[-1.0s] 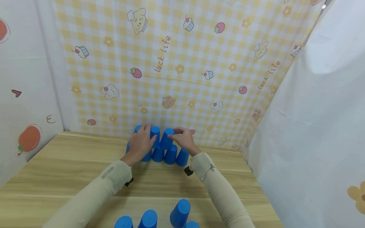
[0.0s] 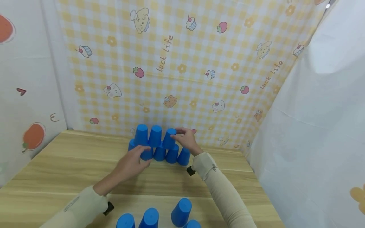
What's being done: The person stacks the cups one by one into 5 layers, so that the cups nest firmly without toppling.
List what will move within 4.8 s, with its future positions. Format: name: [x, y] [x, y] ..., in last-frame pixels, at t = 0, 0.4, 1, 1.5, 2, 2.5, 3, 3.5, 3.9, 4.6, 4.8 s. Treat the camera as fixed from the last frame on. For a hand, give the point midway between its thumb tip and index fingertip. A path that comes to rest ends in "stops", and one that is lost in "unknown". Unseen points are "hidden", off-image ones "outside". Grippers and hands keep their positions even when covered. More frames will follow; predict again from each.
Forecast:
blue plastic cup: [149, 219] [149, 219] [149, 219] [149, 219] [149, 219] [150, 219] [153, 216] [154, 208] [154, 199] [152, 184] [152, 180]
left hand: [148, 156] [151, 176] [154, 192] [153, 209] [152, 216] [151, 219] [153, 211] [154, 204] [154, 194] [152, 180] [152, 175]
right hand: [170, 132] [171, 133] [174, 135] [175, 141] [178, 149] [182, 163] [182, 176] [184, 189] [184, 194] [184, 205] [184, 206]

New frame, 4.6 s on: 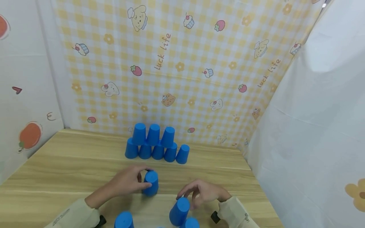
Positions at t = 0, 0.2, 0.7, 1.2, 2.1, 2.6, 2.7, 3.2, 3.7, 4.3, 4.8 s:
blue plastic cup: [151, 183] [150, 179] [148, 171] [149, 171] [149, 172] [150, 173] [150, 173] [152, 174] [151, 174] [151, 172] [149, 159]
blue plastic cup: [180, 211] [180, 211] [179, 209] [178, 199] [181, 170] [182, 156] [183, 154] [183, 145] [182, 141] stops
left hand: [150, 179] [150, 174] [148, 166] [148, 166] [149, 168] [150, 169] [150, 168] [151, 169] [150, 169] [148, 168] [146, 155]
right hand: [182, 203] [182, 204] [182, 202] [181, 192] [183, 164] [184, 151] [184, 148] [184, 139] [183, 135] stops

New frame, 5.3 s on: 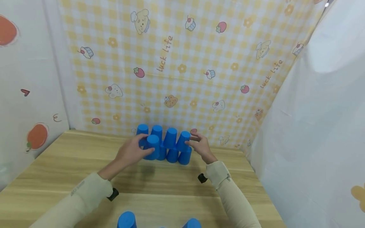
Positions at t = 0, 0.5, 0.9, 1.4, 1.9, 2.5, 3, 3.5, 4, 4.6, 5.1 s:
blue plastic cup: [152, 147] [152, 142] [154, 138] [151, 134] [151, 127] [151, 122] [151, 120] stops
left hand: [148, 143] [147, 137] [148, 133] [147, 129] [148, 123] [147, 117] [147, 115] [147, 114] [146, 114] [147, 115] [144, 119]
right hand: [186, 137] [191, 145] [190, 151] [186, 164] [187, 180] [192, 192] [196, 207] [198, 219] [195, 224] [193, 226] [192, 226]

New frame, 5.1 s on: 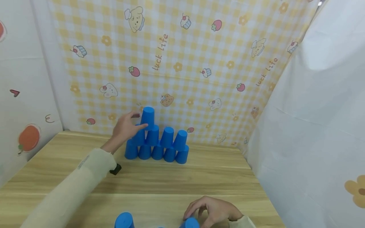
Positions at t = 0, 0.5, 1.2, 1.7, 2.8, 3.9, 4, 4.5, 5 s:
blue plastic cup: [190, 223] [189, 223] [185, 215] [184, 200] [182, 187] [182, 172] [181, 171] [180, 164] [181, 156]
blue plastic cup: [124, 221] [124, 221] [124, 221] [124, 221] [124, 222] [138, 196] [140, 193] [147, 172] [154, 155]
left hand: [140, 119] [135, 130] [140, 166] [135, 194] [122, 223] [138, 189] [139, 186] [146, 167] [153, 152]
right hand: [190, 225] [190, 224] [188, 209] [187, 194] [185, 181] [184, 167] [184, 166] [182, 159] [182, 151]

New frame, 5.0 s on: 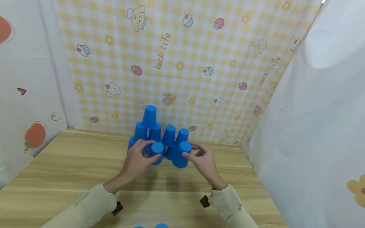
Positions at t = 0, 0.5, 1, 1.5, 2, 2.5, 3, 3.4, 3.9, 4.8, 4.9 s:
blue plastic cup: [182, 155] [183, 151] [181, 141] [178, 130] [180, 123] stops
blue plastic cup: [156, 153] [161, 141] [162, 129] [163, 121] stops
left hand: [155, 150] [159, 135] [161, 124] [161, 116] [163, 114] [163, 113] [163, 112] [163, 112] [163, 112] [162, 133] [162, 140]
right hand: [183, 149] [185, 144] [182, 134] [179, 123] [180, 116] stops

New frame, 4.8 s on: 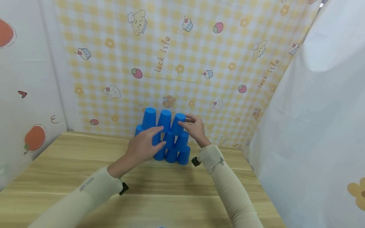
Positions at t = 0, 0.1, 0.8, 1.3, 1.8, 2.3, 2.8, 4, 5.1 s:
blue plastic cup: hidden hidden outside outside outside outside outside [145, 215] [150, 179]
left hand: [162, 136] [163, 143] [162, 183] [157, 209] outside outside outside [144, 210] [148, 174]
right hand: [178, 118] [179, 119] [185, 125] [186, 133] [181, 146] [175, 165] [168, 181] [167, 225] outside

